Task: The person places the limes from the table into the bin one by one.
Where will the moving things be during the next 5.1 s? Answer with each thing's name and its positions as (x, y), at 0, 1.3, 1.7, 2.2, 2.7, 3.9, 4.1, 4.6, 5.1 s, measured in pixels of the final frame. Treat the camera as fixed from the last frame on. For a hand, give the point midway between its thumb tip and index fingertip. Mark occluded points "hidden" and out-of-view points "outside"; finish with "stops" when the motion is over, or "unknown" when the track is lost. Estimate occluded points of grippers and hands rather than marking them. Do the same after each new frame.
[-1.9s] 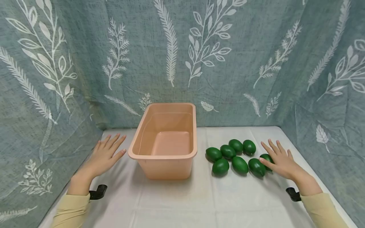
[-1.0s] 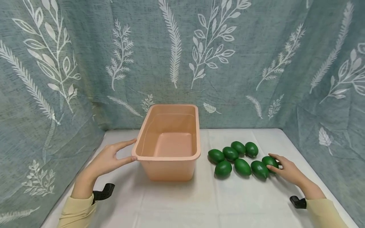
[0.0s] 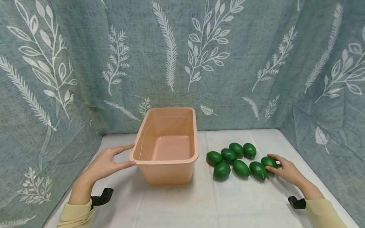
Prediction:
green lime: (269, 164) (237, 133) (222, 126) (200, 122) (181, 120) (156, 155) stops
right hand: (256, 159) (225, 130) (212, 123) (189, 119) (171, 117) (203, 118) (219, 123) (246, 139) (253, 157)

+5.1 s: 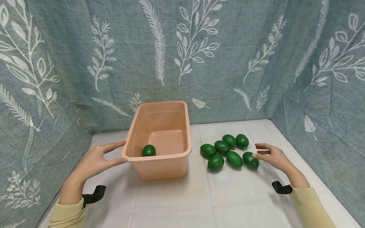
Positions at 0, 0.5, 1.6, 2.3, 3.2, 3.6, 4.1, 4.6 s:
green lime: (250, 160) (251, 160) (249, 151) (234, 132) (197, 118) (181, 119) (170, 126) hidden
right hand: (245, 148) (241, 156) (238, 148) (224, 131) (189, 116) (173, 117) (162, 122) (171, 115)

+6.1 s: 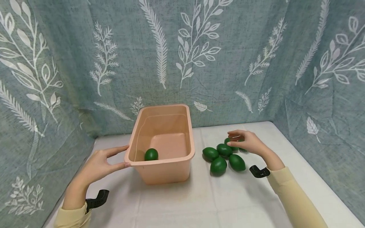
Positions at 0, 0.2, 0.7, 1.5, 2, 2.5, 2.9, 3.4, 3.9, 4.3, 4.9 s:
green lime: (237, 163) (237, 163) (237, 163) (236, 162) (237, 162) (239, 157) (236, 150) (226, 139) (211, 125) (196, 122) (174, 125)
right hand: (219, 137) (223, 142) (227, 153) (225, 160) (227, 159) (228, 155) (225, 148) (216, 137) (201, 125) (186, 121) (166, 123)

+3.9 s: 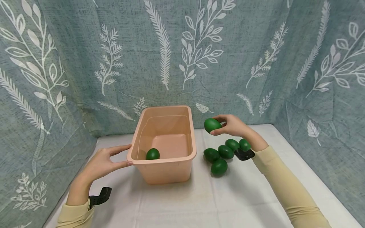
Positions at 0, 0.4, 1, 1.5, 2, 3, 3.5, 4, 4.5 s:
green lime: (213, 126) (198, 122) (177, 125) (166, 157) stops
right hand: (203, 125) (189, 122) (169, 124) (175, 121) (191, 124) (208, 153) (209, 163) (210, 164) (214, 161)

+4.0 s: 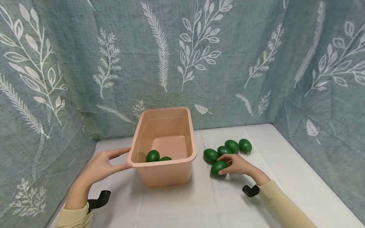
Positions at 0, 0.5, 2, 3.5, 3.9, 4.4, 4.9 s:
green lime: (219, 168) (222, 165) (205, 131) (182, 152) stops
right hand: (210, 165) (213, 162) (197, 128) (187, 115) (212, 118) (233, 129) (235, 142)

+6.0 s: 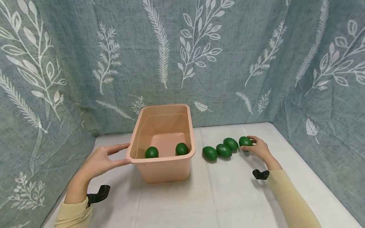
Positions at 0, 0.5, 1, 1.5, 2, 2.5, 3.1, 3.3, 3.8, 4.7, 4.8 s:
green lime: (246, 143) (242, 135) (228, 127) (210, 122) (185, 122) (179, 139) stops
right hand: (235, 140) (232, 133) (218, 125) (200, 121) (176, 121) (166, 116) (192, 117) (202, 119) (225, 128) (225, 140) (224, 141)

